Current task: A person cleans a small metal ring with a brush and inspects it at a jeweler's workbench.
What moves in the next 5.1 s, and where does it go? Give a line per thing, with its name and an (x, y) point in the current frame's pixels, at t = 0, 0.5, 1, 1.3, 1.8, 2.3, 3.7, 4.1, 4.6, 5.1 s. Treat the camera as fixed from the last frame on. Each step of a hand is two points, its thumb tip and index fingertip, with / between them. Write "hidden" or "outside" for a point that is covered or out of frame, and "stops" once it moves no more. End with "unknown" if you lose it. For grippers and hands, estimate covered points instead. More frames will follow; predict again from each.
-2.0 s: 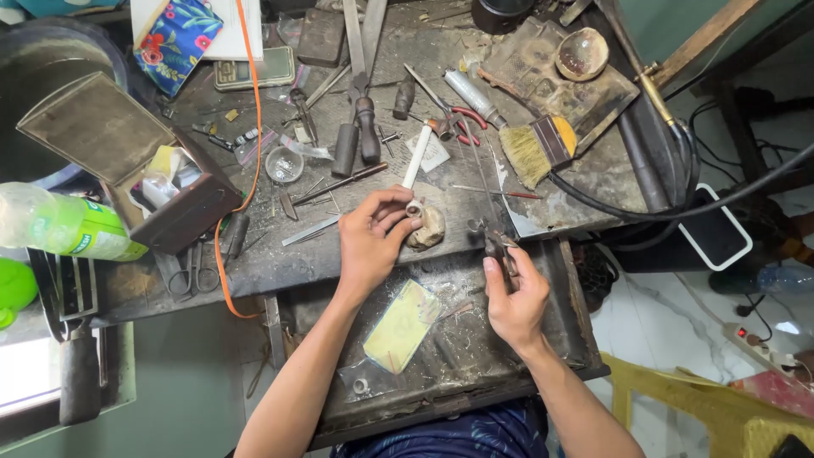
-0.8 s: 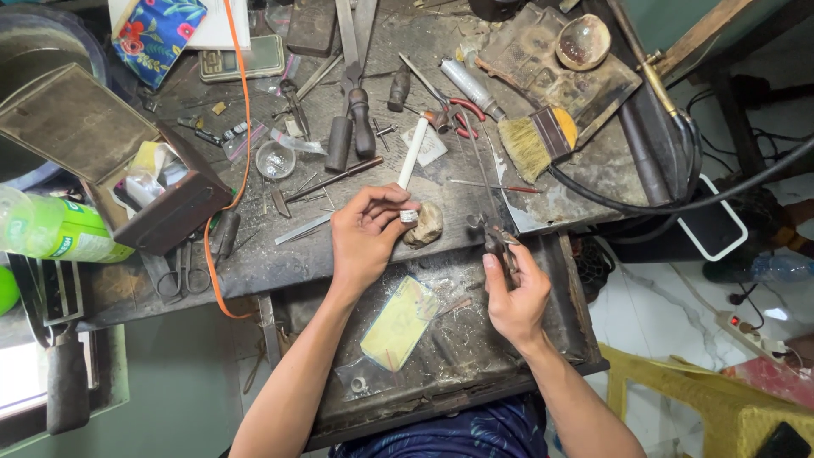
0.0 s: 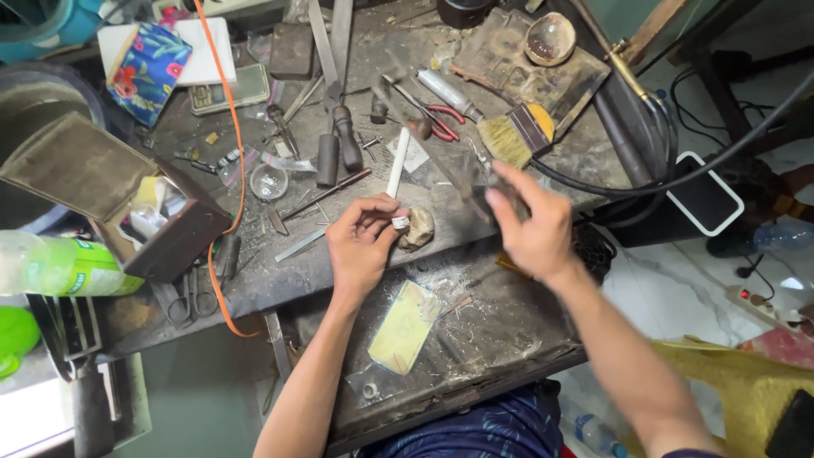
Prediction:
small silver ring: (401, 223) (398, 221) (400, 219) (399, 218) (395, 222) (404, 236) (398, 273) (400, 283) (390, 264) (378, 265)
jeweler's saw: (464, 165) (454, 79) (456, 87) stops
yellow-handled brush: (519, 134) (519, 134) (519, 134) (515, 135) (529, 127) (535, 187) (449, 262) (443, 267) (453, 252) (455, 248)
left hand: (408, 223)/(393, 207) (404, 227)/(392, 209) (410, 224)/(394, 206) (411, 224)/(392, 207) (410, 231)/(390, 203) (414, 247)/(400, 217) (391, 271)/(398, 262) (418, 293)/(395, 274) (397, 271)/(385, 252) (381, 269)/(379, 254)
right hand: (486, 194)/(488, 168) (491, 78)/(490, 53) (514, 133)/(538, 102) (511, 145)/(546, 88) (506, 144)/(552, 90) (522, 191)/(561, 157) (445, 263)/(445, 238) (445, 275)/(442, 241) (450, 260)/(450, 233) (454, 261)/(460, 248)

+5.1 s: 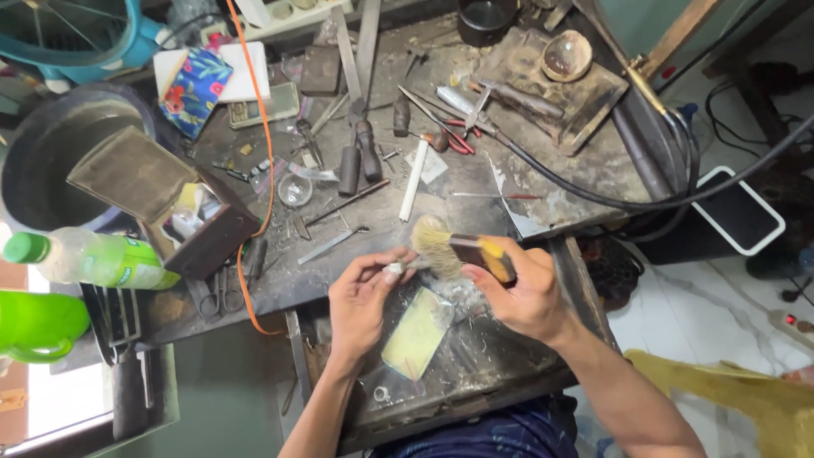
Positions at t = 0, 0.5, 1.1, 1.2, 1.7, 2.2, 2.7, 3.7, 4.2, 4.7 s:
small silver ring: (394, 268) (404, 268) (420, 276) (421, 275) (413, 270) (405, 264) (413, 254) (416, 218) (422, 226) (413, 224)
yellow-handled brush: (464, 252) (457, 250) (477, 245) (457, 261) (451, 268) (452, 267) (480, 241) (484, 237) (488, 239) (491, 231)
left hand: (397, 272)/(396, 257) (416, 273)/(418, 264) (431, 283)/(420, 284) (432, 282)/(420, 283) (412, 274)/(400, 257) (406, 269)/(406, 249) (420, 263)/(397, 221) (406, 223)/(412, 204) (429, 243)/(415, 207) (417, 237)/(403, 207)
right hand: (467, 267)/(473, 254) (457, 264)/(477, 269) (484, 259)/(496, 266) (461, 278)/(481, 281) (456, 285)/(475, 292) (456, 280)/(470, 281) (486, 249)/(504, 260) (495, 243)/(511, 258) (494, 245)/(511, 260) (498, 237)/(525, 264)

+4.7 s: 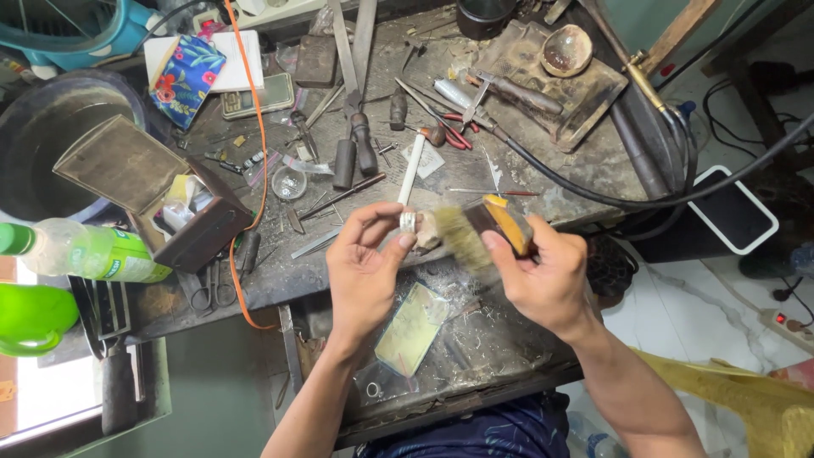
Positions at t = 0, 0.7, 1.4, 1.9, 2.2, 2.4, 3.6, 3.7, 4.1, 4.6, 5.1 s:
small silver ring: (407, 221) (408, 225) (400, 232) stops
yellow-handled brush: (486, 229) (445, 341) stops
small clear round container: (289, 182) (289, 182) (289, 182) (289, 182) (290, 181) (297, 182) (452, 176) (453, 177) (447, 179) (454, 183) (469, 190)
thin red-handled needle file: (493, 192) (493, 192) (475, 190) (465, 189) (468, 189) (469, 190) hidden hidden hidden hidden hidden
left hand: (411, 234)/(397, 204) (404, 236)/(403, 225) (408, 238)/(399, 240) (314, 197)/(284, 172) (310, 196)/(279, 164) (319, 195)/(282, 164) (435, 203)/(460, 159) (434, 200)/(463, 159) (428, 205)/(451, 166) (439, 203)/(470, 171) (448, 203)/(478, 182)
right hand: (493, 235)/(519, 262) (456, 298)/(455, 283) (487, 203)/(472, 191) (482, 197)/(472, 190) (482, 196)/(472, 191) (483, 196)/(473, 191) (479, 210)/(476, 194) (483, 210)/(483, 190) (489, 197)/(474, 181) (487, 215)/(468, 202) (485, 215)/(477, 216)

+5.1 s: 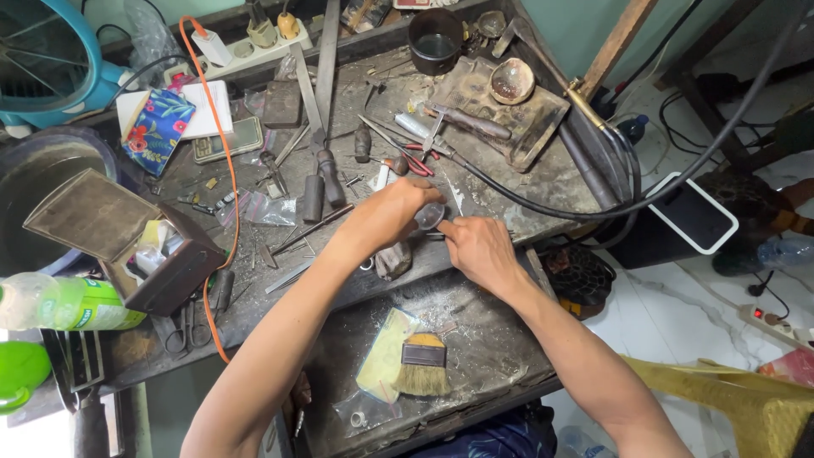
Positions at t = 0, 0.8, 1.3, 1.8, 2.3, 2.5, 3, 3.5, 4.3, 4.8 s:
small clear round container: (430, 215) (389, 197) (380, 215) (377, 217) (374, 215) (375, 218) stops
left hand: (413, 228)/(440, 207) (385, 218)/(397, 176) (385, 236)/(383, 191) (386, 236)/(377, 193) (385, 234)/(370, 194) (387, 233)/(374, 195) (385, 235)/(377, 202) stops
right hand: (451, 237)/(444, 238) (439, 228)/(435, 223) (443, 217)/(440, 211) (433, 227)/(445, 213) (437, 208)/(442, 210) (437, 214)/(445, 214) (388, 217)/(394, 213) (439, 230)/(444, 228) (435, 223)/(441, 224) (432, 213)/(428, 205)

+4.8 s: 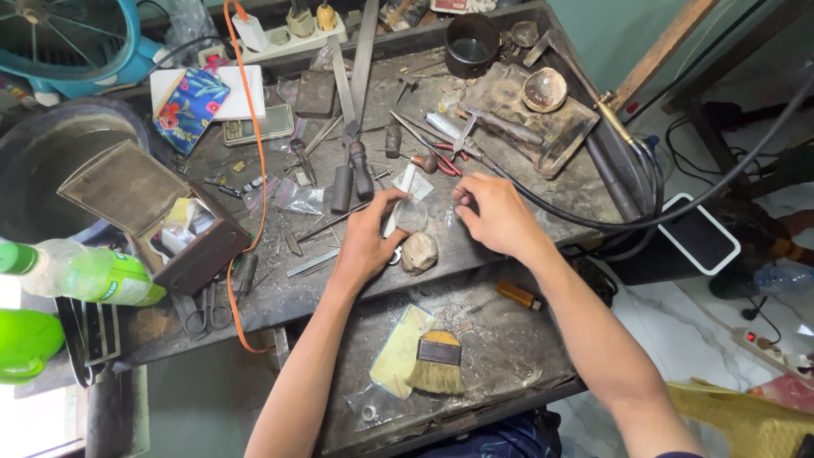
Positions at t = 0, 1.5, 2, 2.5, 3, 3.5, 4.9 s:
right hand: (461, 212)/(458, 203) (473, 213)/(476, 217) (454, 225)/(462, 233) (428, 214)/(429, 213) (466, 222)/(462, 219) (452, 230)/(451, 227) (443, 214)/(445, 209)

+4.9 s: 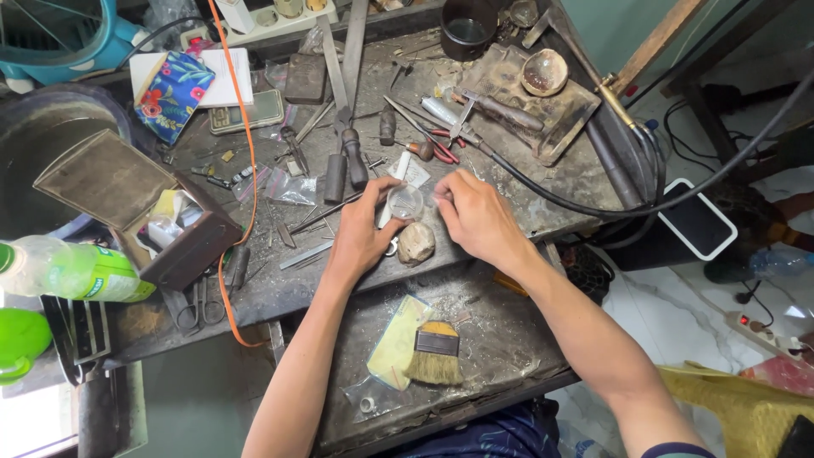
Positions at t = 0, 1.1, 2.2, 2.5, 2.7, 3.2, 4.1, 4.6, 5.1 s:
small clear round container: (406, 202) (282, 210) (273, 198) stops
left hand: (411, 221)/(398, 183) (292, 223)/(285, 217) (280, 226)/(278, 194) (321, 237)/(316, 212) (345, 250)/(345, 232) (373, 253)/(378, 238) (372, 247)/(368, 235) (403, 234)/(385, 226) (437, 268)/(423, 247)
right hand: (440, 204)/(441, 198) (494, 234)/(492, 226) (470, 214)/(450, 202) (476, 227)/(455, 211) (483, 223)/(461, 208) (465, 231)/(442, 215) (469, 208)/(465, 207) (448, 251)/(428, 263) (443, 263)/(419, 251)

